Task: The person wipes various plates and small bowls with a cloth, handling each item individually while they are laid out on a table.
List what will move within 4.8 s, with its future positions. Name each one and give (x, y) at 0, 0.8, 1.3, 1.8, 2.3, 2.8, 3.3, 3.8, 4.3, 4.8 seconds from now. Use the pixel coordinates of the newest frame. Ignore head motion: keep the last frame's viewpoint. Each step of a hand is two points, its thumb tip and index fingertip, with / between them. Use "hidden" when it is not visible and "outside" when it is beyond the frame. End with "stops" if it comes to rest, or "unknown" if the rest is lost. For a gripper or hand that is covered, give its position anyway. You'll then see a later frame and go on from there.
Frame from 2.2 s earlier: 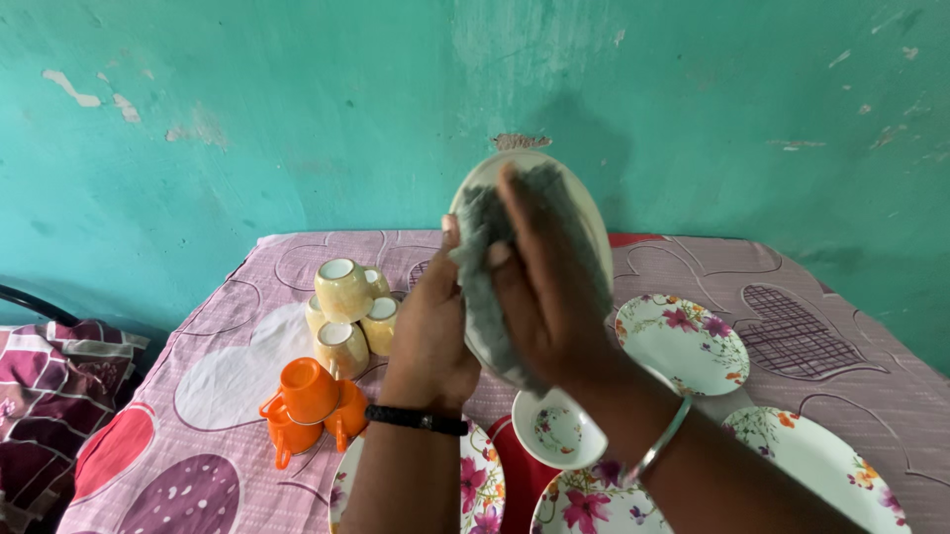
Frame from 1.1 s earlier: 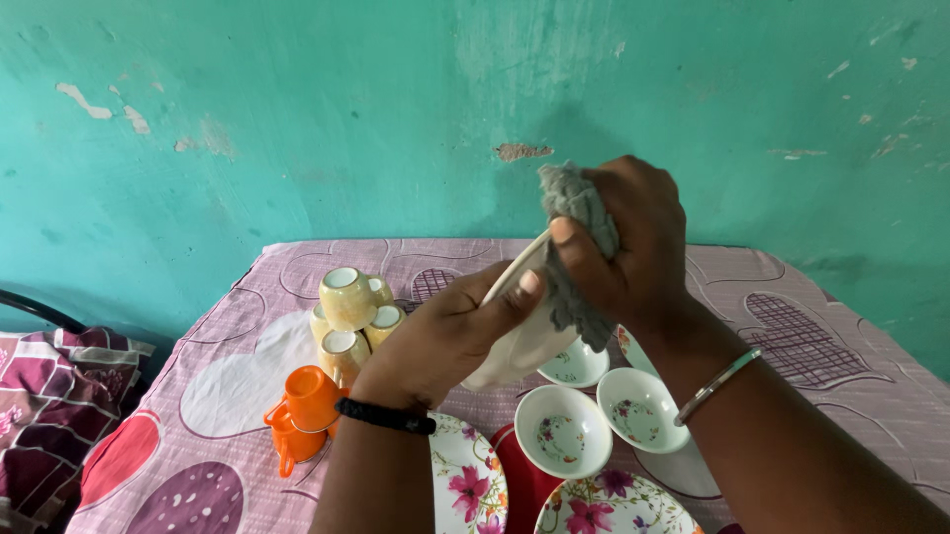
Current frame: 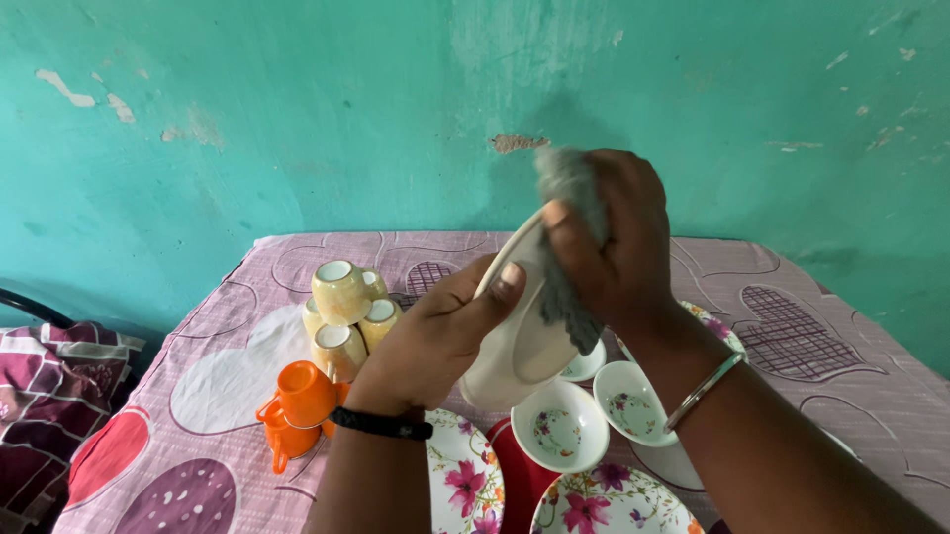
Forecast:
white floral plate: (528, 304) (542, 272) (513, 285) (503, 289) (508, 273) (462, 262) (477, 278) (486, 262) (490, 258) (501, 262)
grey-green cloth: (572, 240) (620, 270) (623, 240) (543, 275) (534, 235) (512, 312) (537, 327) (538, 311) (522, 313) (524, 311)
left hand: (514, 271)/(552, 265) (482, 243)/(529, 233) (421, 308)/(469, 300) (428, 274)/(449, 260) (422, 232)/(457, 220) (369, 210)/(413, 207) (399, 233)/(437, 234) (414, 216)/(459, 221) (417, 215)/(461, 206) (419, 234)/(477, 231)
right hand: (557, 210)/(563, 170) (644, 201)/(607, 211) (668, 185)/(639, 188) (546, 233)/(554, 208) (506, 274)/(523, 207) (503, 371)/(503, 305) (525, 369)/(526, 317) (527, 357)/(532, 303) (521, 364)/(515, 306) (515, 364)/(511, 306)

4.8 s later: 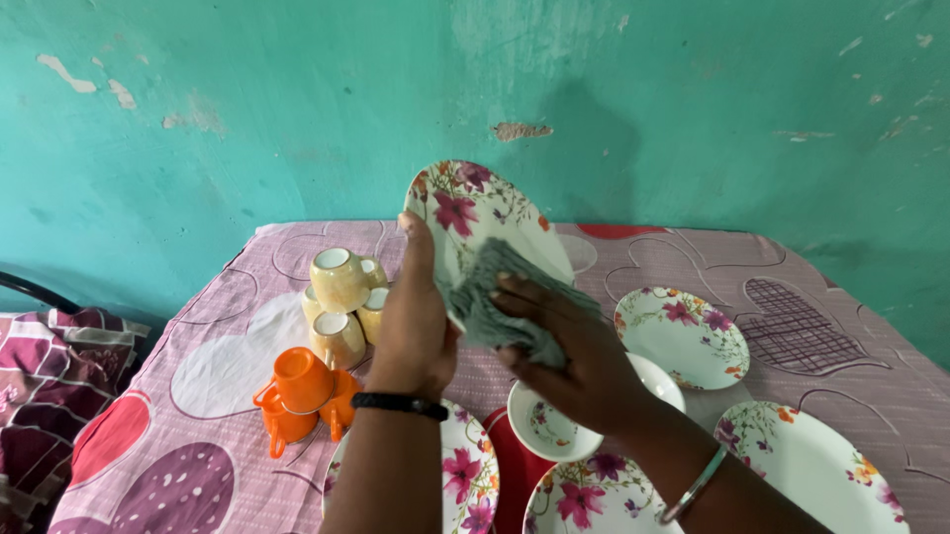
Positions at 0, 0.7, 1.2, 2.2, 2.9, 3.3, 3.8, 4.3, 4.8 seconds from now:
white floral plate: (490, 252) (521, 260) (494, 251) (511, 274) (480, 257) (496, 260) (529, 301) (454, 259) (492, 233)
grey-green cloth: (512, 301) (530, 284) (520, 305) (505, 283) (498, 300) (514, 304) (511, 267) (484, 289) (628, 238)
left hand: (406, 224)/(467, 220) (452, 219)/(498, 207) (473, 226)/(463, 220) (425, 218)/(492, 218) (399, 223)/(439, 224) (444, 231)/(471, 237) (451, 238)/(505, 241) (387, 211)/(424, 212) (360, 231)/(407, 213)
right hand: (502, 355)/(499, 296) (531, 303)/(529, 251) (511, 351)/(510, 295) (505, 330)/(485, 288) (490, 356)/(485, 299) (509, 361)/(500, 298) (500, 317)/(486, 264) (482, 340)/(481, 279) (619, 205)/(573, 198)

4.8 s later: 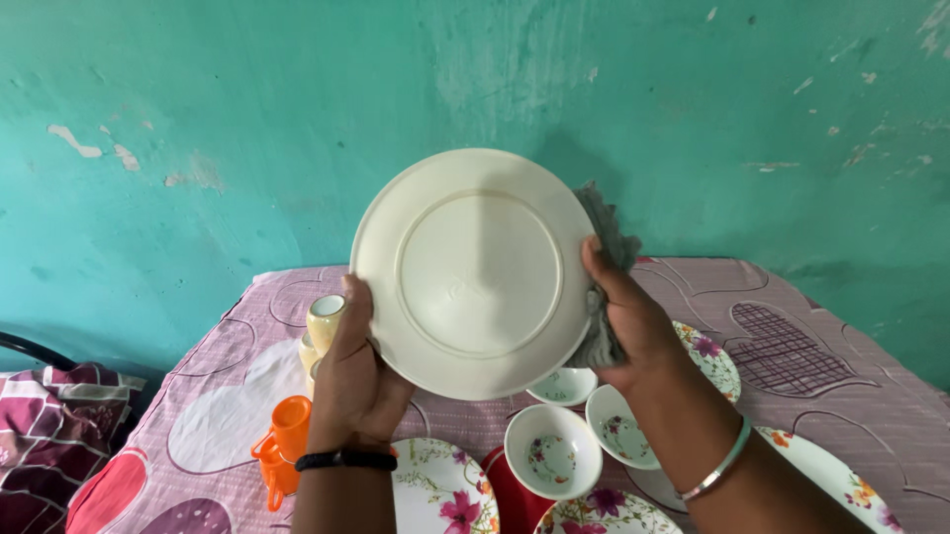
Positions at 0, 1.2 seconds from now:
white floral plate: (477, 274) (519, 295)
grey-green cloth: (606, 274) (520, 270)
left hand: (350, 279)/(396, 258) (439, 250)/(483, 245)
right hand: (594, 244)/(553, 238) (487, 308)/(482, 246)

